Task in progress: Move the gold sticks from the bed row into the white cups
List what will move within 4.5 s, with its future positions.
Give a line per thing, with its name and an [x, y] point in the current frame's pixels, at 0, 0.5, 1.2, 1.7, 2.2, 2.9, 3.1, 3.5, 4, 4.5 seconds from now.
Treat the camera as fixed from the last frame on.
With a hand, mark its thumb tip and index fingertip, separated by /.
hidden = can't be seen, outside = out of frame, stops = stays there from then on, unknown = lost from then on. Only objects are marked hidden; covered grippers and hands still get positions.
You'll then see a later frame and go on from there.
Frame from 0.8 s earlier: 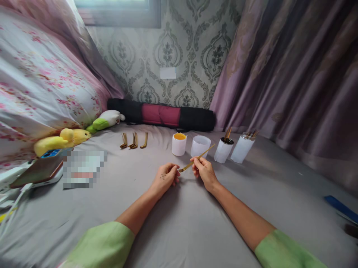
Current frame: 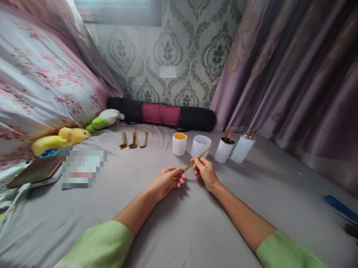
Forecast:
thin gold stick: [196, 159] [196, 161] [195, 161] [197, 161] [195, 164] [196, 165] [196, 164] [197, 165] [214, 160] [235, 153]
right hand: [196, 159]/[192, 161] [195, 159]/[192, 162] [197, 158]/[193, 160] [204, 154]/[200, 157] [211, 149]/[207, 153] [217, 151]/[213, 153] [217, 151]/[213, 154] [219, 151]/[216, 154] [235, 148]/[232, 151] [260, 140]/[255, 142]

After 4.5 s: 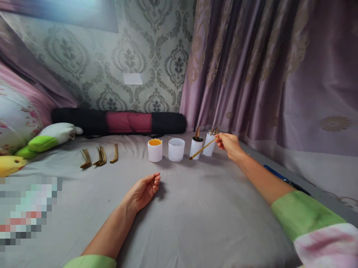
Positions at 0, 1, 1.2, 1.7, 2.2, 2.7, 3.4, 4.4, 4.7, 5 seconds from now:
thin gold stick: [204, 148] [214, 127] [212, 125] [208, 127] [204, 129] [202, 131] [200, 133] stops
right hand: [218, 135]/[216, 137] [228, 112]/[225, 116] [226, 109]/[224, 113] [219, 109]/[216, 113] [211, 112]/[208, 116] [207, 118]/[203, 121] [203, 126]/[200, 128] [202, 131]/[200, 132] stops

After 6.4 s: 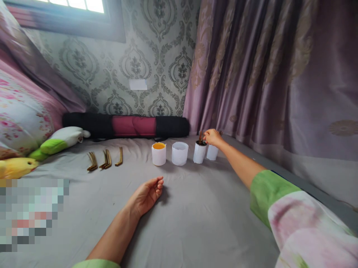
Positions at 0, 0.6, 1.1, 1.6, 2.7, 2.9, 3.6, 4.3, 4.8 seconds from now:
left hand: [160, 180]/[162, 178] [160, 180]/[162, 178] [160, 180]/[161, 177] [159, 180]/[161, 178] [160, 179]/[162, 177] [160, 179]/[162, 177] [161, 178]/[163, 176] [160, 176]/[160, 175] [154, 170]/[154, 170]
right hand: [204, 136]/[203, 136] [206, 129]/[204, 132] [205, 129]/[203, 131] [202, 132]/[199, 135] [180, 160]/[177, 165] [175, 163]/[173, 168] [173, 167]/[171, 173] stops

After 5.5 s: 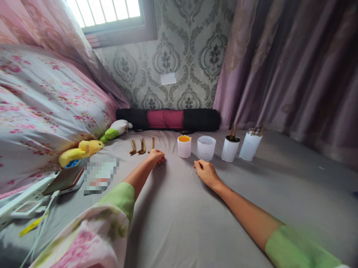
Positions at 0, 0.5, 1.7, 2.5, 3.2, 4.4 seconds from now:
left hand: [166, 152]/[165, 152] [152, 151]/[152, 152] [152, 150]/[152, 150] stops

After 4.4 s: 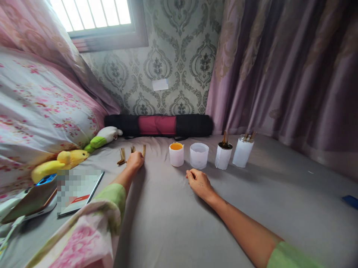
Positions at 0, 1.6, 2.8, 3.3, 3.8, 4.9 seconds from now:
thin gold stick: hidden [148, 151] [157, 159] [159, 160] [160, 158] [176, 149]
left hand: [144, 158]/[144, 158] [152, 156]/[151, 155] [165, 166]/[166, 165] [169, 169]/[170, 167] [170, 171]/[171, 168] [173, 176]/[177, 171]

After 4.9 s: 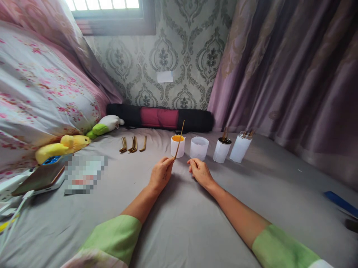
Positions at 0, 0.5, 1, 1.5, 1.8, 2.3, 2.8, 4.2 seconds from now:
thin gold stick: [180, 140] [188, 144] [191, 151] [194, 155] [194, 158] stops
left hand: [175, 164]/[179, 160] [174, 166]/[179, 162] [174, 168]/[179, 163] [176, 169]/[180, 167] [176, 170]/[180, 168] [175, 168]/[180, 167] [176, 167]/[179, 167] [182, 167]/[183, 169]

